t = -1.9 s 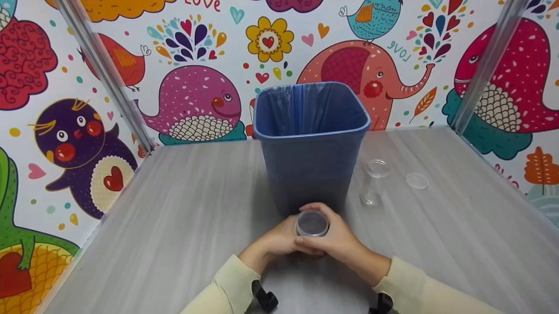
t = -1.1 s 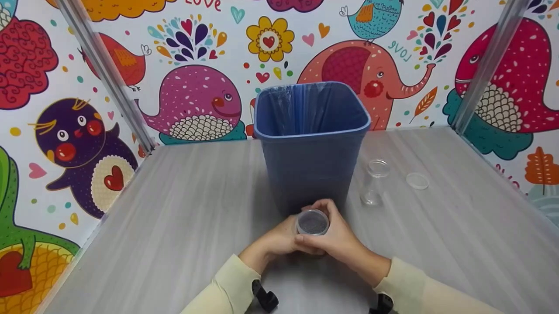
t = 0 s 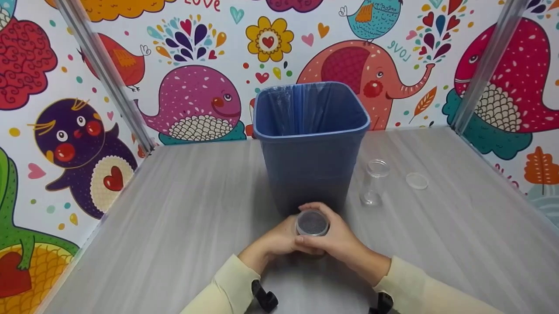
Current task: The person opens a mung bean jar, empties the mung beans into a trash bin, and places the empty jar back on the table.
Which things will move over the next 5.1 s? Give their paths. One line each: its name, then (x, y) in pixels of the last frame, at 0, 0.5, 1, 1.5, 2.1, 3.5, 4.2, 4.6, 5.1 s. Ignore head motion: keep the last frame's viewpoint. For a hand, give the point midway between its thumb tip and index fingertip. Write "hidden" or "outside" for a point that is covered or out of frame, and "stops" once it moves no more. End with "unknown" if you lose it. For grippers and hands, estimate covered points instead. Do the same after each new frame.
clear round jar lid: (312, 222) (312, 222) (311, 222) (312, 223) (312, 222) (311, 222) (312, 222) (312, 221) (321, 209)
right hand: (298, 227) (303, 225) (302, 227) (297, 227) (302, 226) (298, 226) (304, 227) (305, 225) (314, 214)

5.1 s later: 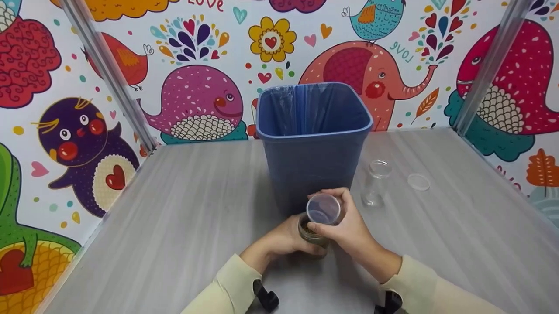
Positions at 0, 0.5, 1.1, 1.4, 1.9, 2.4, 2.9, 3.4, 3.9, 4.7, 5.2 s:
clear round jar lid: (323, 209) (327, 198) (336, 199) (340, 208) (346, 229) (352, 237) stops
right hand: (315, 214) (318, 202) (330, 206) (334, 219) (345, 242) (349, 247) (351, 250) (347, 239) (355, 184) (329, 140) (337, 140)

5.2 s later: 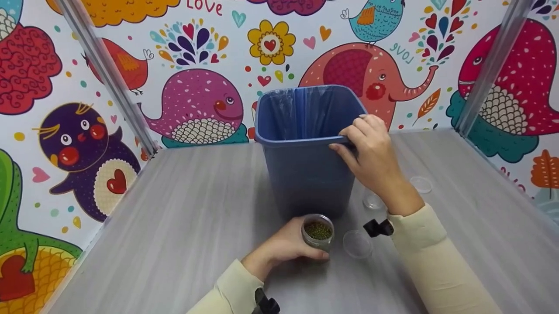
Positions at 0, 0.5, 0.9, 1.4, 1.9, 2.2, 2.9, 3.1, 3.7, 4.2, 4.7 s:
clear plastic mung bean jar: (317, 238) (304, 220) (271, 195) (226, 162) (227, 125) (234, 111) (252, 93) (255, 91) (255, 95) stops
left hand: (329, 246) (317, 225) (283, 191) (235, 151) (237, 113) (246, 101) (266, 92) (269, 93) (270, 97) (271, 94) (273, 92)

